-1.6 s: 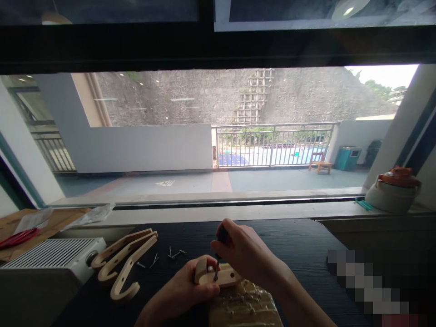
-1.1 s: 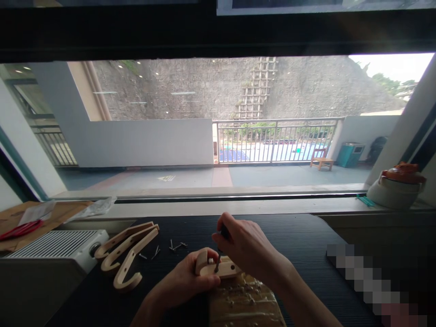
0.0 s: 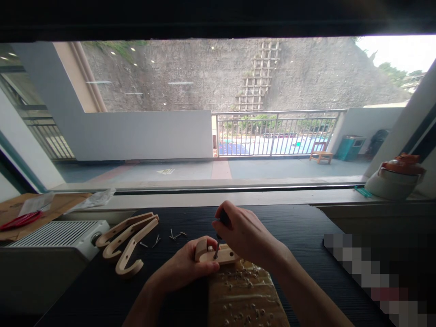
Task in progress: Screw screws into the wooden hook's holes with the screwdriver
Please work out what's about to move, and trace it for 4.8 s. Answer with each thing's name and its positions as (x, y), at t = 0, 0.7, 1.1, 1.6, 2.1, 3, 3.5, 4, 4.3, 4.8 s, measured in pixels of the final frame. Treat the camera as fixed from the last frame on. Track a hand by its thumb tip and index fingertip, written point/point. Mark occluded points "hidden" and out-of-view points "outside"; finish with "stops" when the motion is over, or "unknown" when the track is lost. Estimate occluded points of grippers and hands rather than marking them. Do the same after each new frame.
black-handled screwdriver: (221, 229) (217, 231) (218, 231) (220, 228) (215, 231) (217, 232) (215, 235) (217, 232) (214, 235) (214, 236)
right hand: (218, 222)/(220, 219) (215, 228)/(204, 215) (215, 226)/(209, 217) (216, 221)/(215, 218) (211, 230)/(216, 228) (214, 229)/(215, 228) (212, 224)/(220, 227) (210, 219)/(223, 225) (210, 225)/(217, 232) (214, 233)/(214, 236)

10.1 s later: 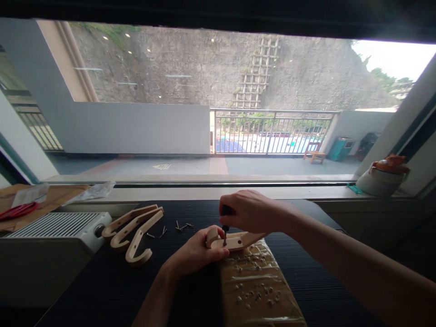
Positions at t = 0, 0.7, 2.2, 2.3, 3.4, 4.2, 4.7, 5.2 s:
black-handled screwdriver: (225, 223) (229, 223) (228, 224) (227, 225) (231, 224) (226, 223) (230, 227) (255, 217)
left hand: (227, 254)/(227, 244) (228, 254)/(226, 245) (228, 253)/(226, 244) (228, 253)/(226, 244) (228, 253)/(226, 243) (228, 254)/(227, 245) (228, 255)/(228, 245) (226, 263)/(228, 237)
right hand: (223, 222)/(226, 220) (224, 217)/(228, 218) (229, 223)/(226, 223) (225, 223)/(226, 223) (235, 225)/(233, 226) (228, 222)/(227, 223) (231, 230)/(230, 231) (257, 217)/(257, 219)

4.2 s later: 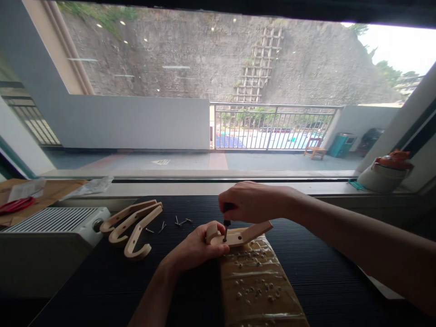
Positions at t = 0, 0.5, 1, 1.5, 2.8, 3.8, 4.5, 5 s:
black-handled screwdriver: (227, 218) (231, 222) (257, 212) (264, 216) (236, 229) (231, 225) stops
left hand: (228, 250)/(227, 240) (229, 250)/(229, 240) (226, 259)/(228, 233) (224, 262)/(227, 238) (224, 260)/(225, 244) (234, 251)/(231, 242) (233, 255)/(232, 242) (232, 257)/(233, 241)
right hand: (229, 217)/(228, 218) (232, 225)/(231, 227) (260, 212)/(259, 214) (270, 228)/(262, 216) (247, 229)/(243, 236) (237, 225)/(231, 228) (227, 223)/(233, 223) (231, 226)/(236, 227)

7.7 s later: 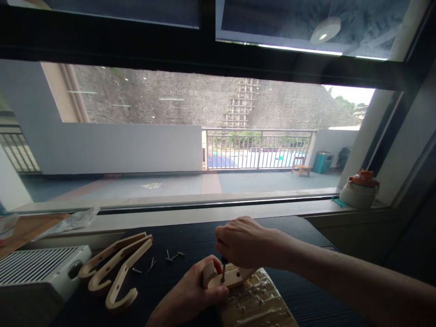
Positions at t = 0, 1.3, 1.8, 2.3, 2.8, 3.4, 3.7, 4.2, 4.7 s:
right hand: (217, 246)/(226, 250) (218, 244)/(227, 245) (220, 252)/(228, 252) (222, 254)/(225, 257) (217, 255)/(227, 256) (223, 253)/(226, 248) (221, 256)/(227, 255) (222, 259)/(230, 260) (217, 249)/(219, 244)

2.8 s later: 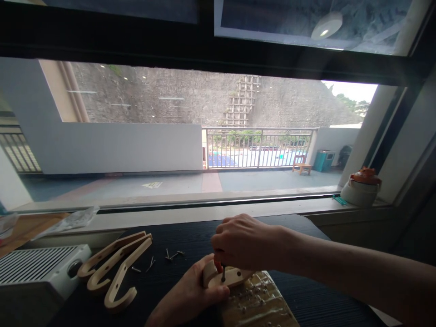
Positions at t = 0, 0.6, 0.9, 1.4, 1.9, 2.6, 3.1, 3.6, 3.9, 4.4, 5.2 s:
black-handled screwdriver: (223, 262) (226, 261) (224, 260) (224, 262) (223, 256) (220, 260) (225, 255) (224, 248) (225, 246) (223, 244) (221, 250)
left hand: (227, 294)/(229, 275) (226, 292)/(224, 278) (228, 289)/(226, 277) (229, 290)/(230, 274) (227, 289)/(225, 277) (229, 290)/(228, 275) (227, 291)/(224, 277) (227, 286)/(224, 274) (227, 285)/(224, 273) (226, 286)/(222, 275) (225, 307)/(222, 277)
right hand: (216, 254)/(226, 255) (222, 252)/(225, 246) (220, 255)/(226, 254) (221, 258)/(229, 258) (216, 247)/(218, 243) (216, 254)/(222, 257) (221, 248)/(228, 249) (222, 245)/(227, 246) (223, 246)/(225, 247) (218, 237)/(227, 240) unknown

